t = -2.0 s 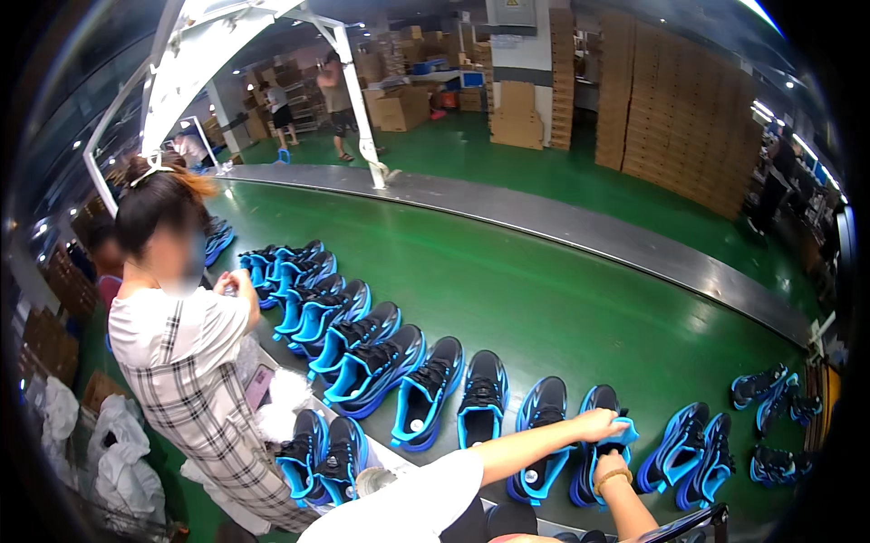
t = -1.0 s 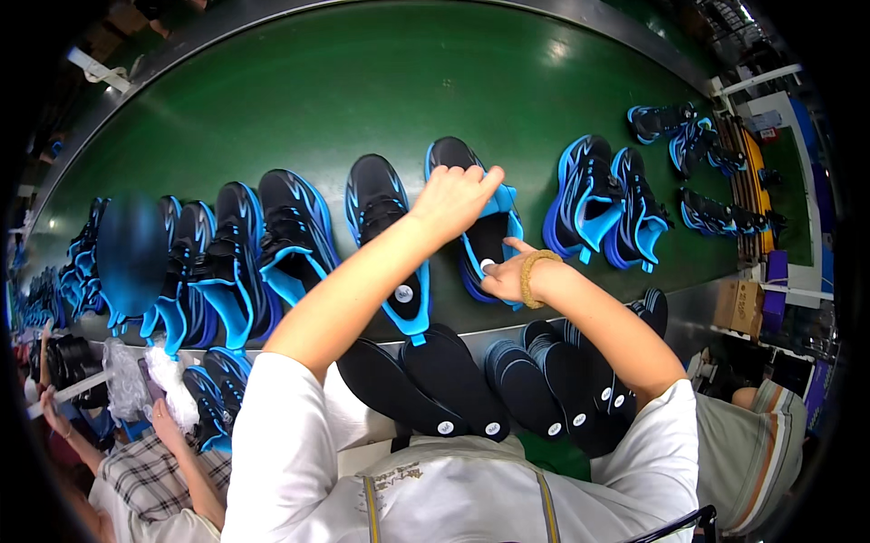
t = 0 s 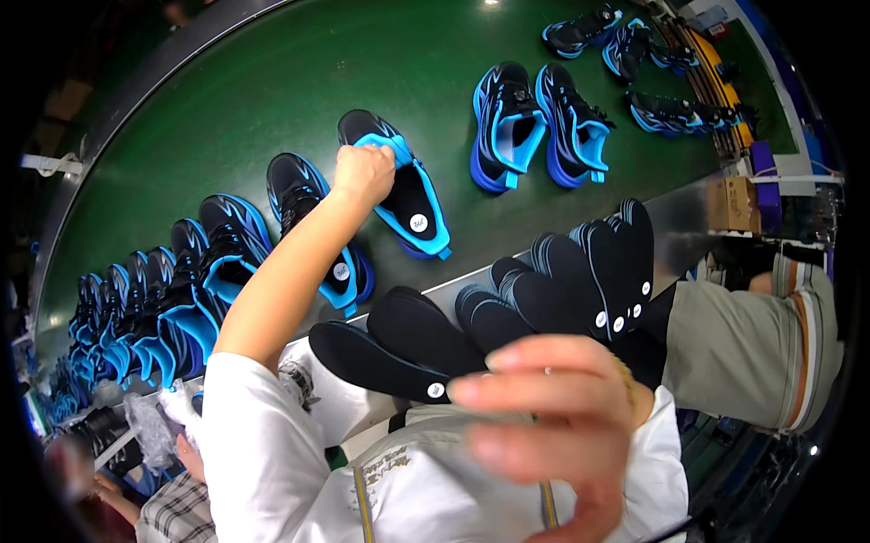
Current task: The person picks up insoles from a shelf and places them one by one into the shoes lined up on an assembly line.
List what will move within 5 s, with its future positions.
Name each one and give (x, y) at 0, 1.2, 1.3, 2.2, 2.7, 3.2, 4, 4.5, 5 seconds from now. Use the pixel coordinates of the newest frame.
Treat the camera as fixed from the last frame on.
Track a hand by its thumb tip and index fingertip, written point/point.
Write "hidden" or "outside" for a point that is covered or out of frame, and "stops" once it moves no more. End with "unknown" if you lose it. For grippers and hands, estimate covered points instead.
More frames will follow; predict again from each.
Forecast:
black and blue sneaker: (506, 126) (506, 128) (503, 124) (481, 168) (486, 175) (482, 166) (478, 170) (478, 171) (475, 160)
black insole with white sticker: (424, 337) (440, 350) (478, 332) (562, 198) (548, 204) (493, 174) (490, 178) (483, 183) (492, 183)
left hand: (381, 167)/(374, 162) (516, 127)/(495, 100) (516, 129)/(503, 94) (499, 148)/(476, 128) (496, 128)/(468, 135) (500, 133)/(472, 144) (504, 138)/(476, 149) (491, 131)/(466, 125) (486, 157)/(482, 136)
right hand: (494, 484)/(477, 436) (483, 391)/(472, 353) (525, 370)/(502, 333) (592, 252)/(594, 246) (573, 233)/(578, 232) (491, 194)/(500, 187) (487, 201)/(488, 194) (488, 213)/(485, 206) (488, 228)/(499, 223)

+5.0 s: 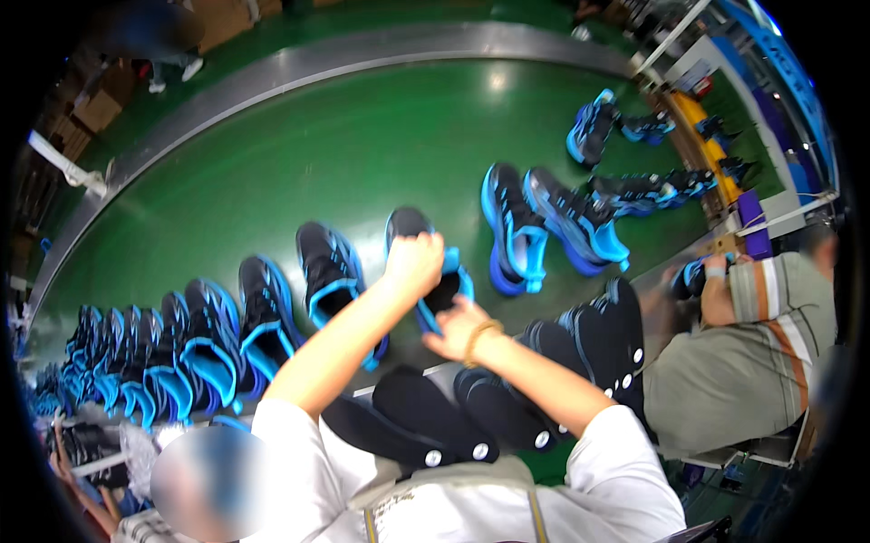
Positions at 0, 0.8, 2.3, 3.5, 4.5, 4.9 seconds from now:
black and blue sneaker: (513, 228) (513, 228) (505, 227) (496, 260) stops
black insole with white sticker: (440, 292) (446, 316) stops
black insole with white sticker: (432, 414) (432, 414) (515, 414) (538, 290) (503, 266) (499, 269)
left hand: (432, 268)/(428, 248) (425, 256)/(417, 250) (519, 250)/(524, 221) (516, 239)/(490, 242) stops
right hand: (431, 337)/(447, 330) (465, 409)/(456, 385) (526, 425)/(523, 420) (536, 287)/(541, 289) (498, 275)/(498, 271) (492, 278)/(498, 277)

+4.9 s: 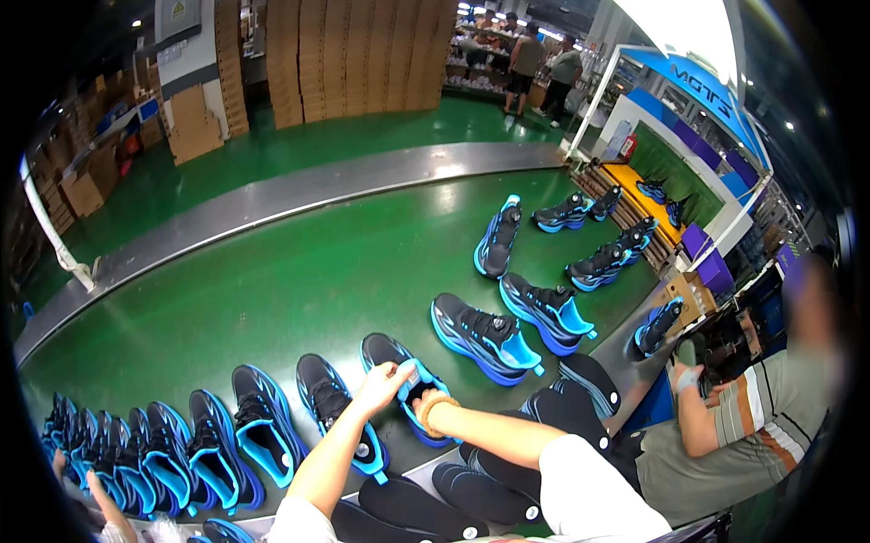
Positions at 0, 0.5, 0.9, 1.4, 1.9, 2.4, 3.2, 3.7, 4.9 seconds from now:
black and blue sneaker: (484, 339) (484, 339) (484, 339) (484, 339) (484, 339) (484, 339) (479, 341) (466, 357) (467, 361)
black insole with white sticker: (419, 395) (421, 400) (420, 410) (432, 410) stops
black insole with white sticker: hidden (426, 500) (426, 500) (426, 500) (426, 500) (426, 500) (514, 490) (548, 357) (482, 361)
left hand: (413, 367)/(401, 379) (401, 365)/(376, 358) (413, 389)/(396, 369) (399, 410)/(399, 399) (400, 391)/(398, 386) (392, 365)/(393, 373) (515, 343)/(486, 320) (482, 324)/(464, 326) (484, 328)/(465, 331)
right hand: (414, 404)/(423, 402) (440, 428)/(428, 419) (423, 440)/(441, 434) (454, 466)/(451, 453) (434, 450)/(434, 442) (424, 509)/(415, 490) (534, 520)/(523, 482) (568, 375)/(571, 376) (484, 377)/(483, 377)

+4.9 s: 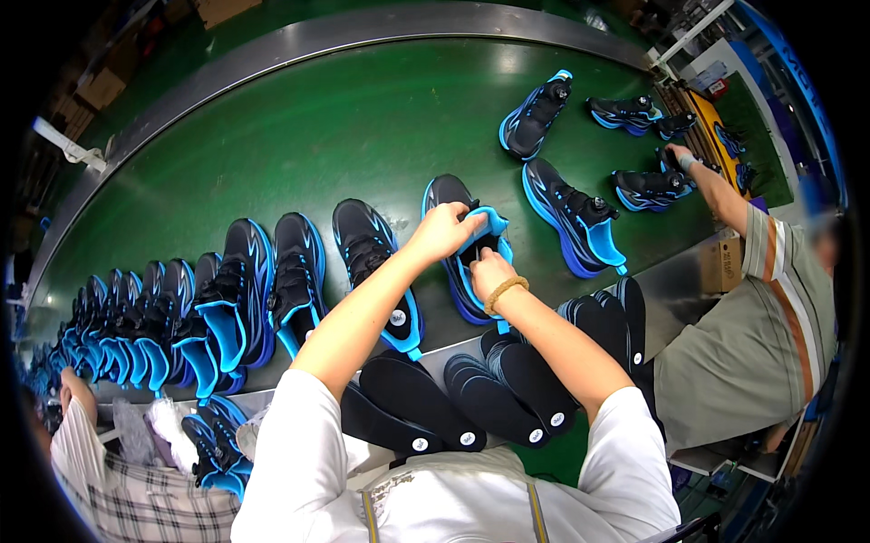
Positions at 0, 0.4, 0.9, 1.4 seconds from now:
black insole with white sticker: (478, 255) (478, 261) (481, 266) (479, 282)
left hand: (484, 219)/(464, 216) (481, 217)/(462, 225) (483, 230)/(475, 214) (468, 254)/(462, 242)
right hand: (477, 274)/(478, 273) (475, 284)/(477, 277) (480, 301)/(486, 296) (491, 344)/(496, 330)

